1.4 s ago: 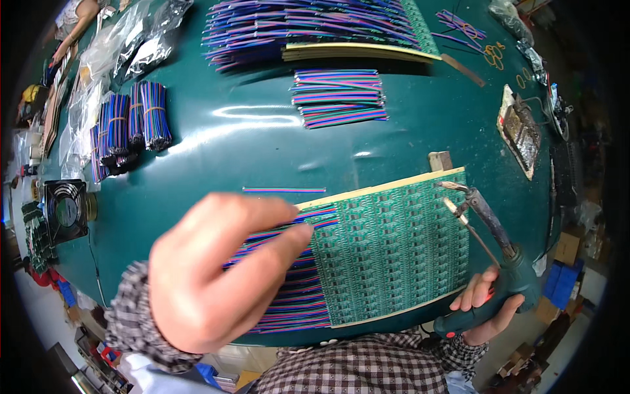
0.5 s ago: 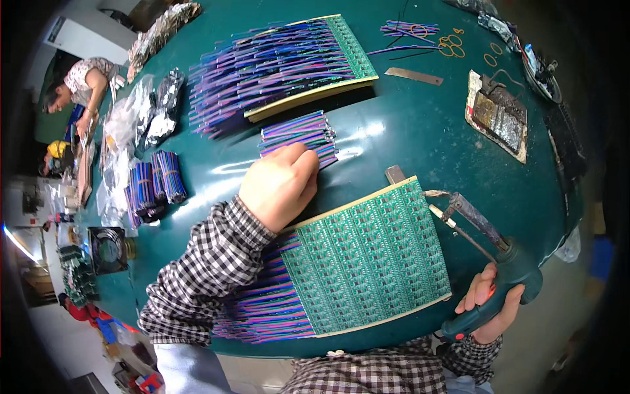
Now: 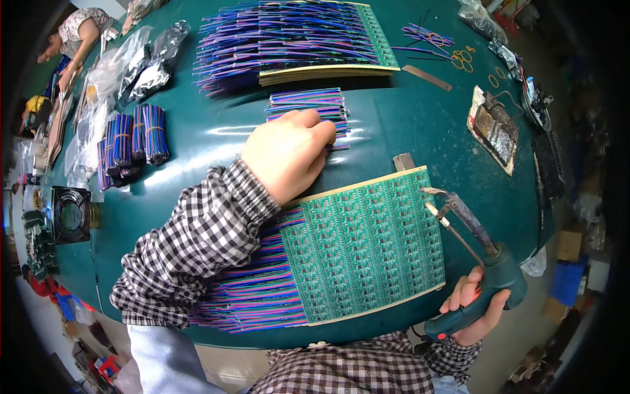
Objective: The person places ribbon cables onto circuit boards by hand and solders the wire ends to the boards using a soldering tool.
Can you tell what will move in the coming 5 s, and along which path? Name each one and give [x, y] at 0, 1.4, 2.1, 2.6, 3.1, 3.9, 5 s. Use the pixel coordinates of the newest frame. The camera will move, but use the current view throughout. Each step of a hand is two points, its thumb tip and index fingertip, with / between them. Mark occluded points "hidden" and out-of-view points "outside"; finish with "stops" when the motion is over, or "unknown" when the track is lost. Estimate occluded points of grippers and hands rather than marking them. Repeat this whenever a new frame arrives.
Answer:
green soldering gun: [499, 266] [464, 283] [441, 294] stops
multicolored ribbon cable: [337, 148] [304, 220] stops
left hand: [320, 151]/[325, 141] [291, 256]/[303, 226] stops
right hand: [512, 291]/[474, 272] [464, 326]/[438, 285] [420, 343]/[413, 311] [414, 342]/[413, 299] [414, 344]/[419, 290] [419, 344]/[414, 304] [413, 344]/[409, 311]

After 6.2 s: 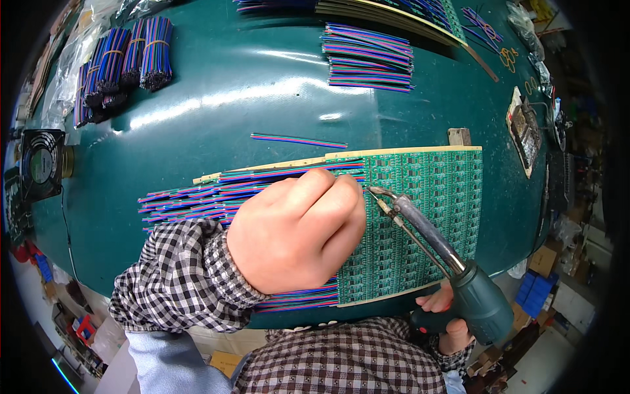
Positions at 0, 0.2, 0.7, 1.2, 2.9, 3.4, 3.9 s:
right hand: [453, 331]/[437, 298] [455, 336]/[436, 298] [451, 337]/[441, 285] [447, 337]/[436, 288] [452, 336]/[434, 302] [450, 333]/[431, 305] [459, 334]/[444, 285]

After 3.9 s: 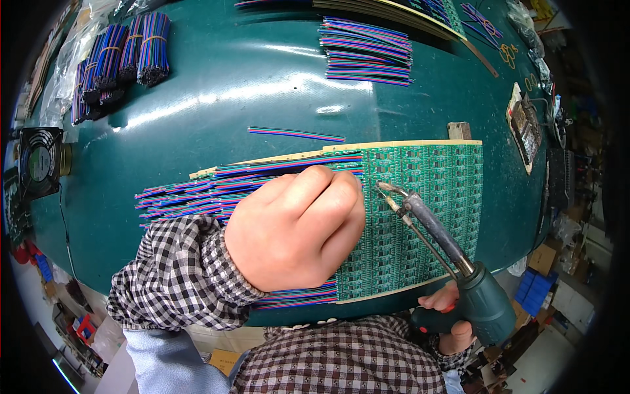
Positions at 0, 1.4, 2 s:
right hand: [460, 331]/[444, 281] [451, 335]/[430, 303] [474, 325]/[452, 277]

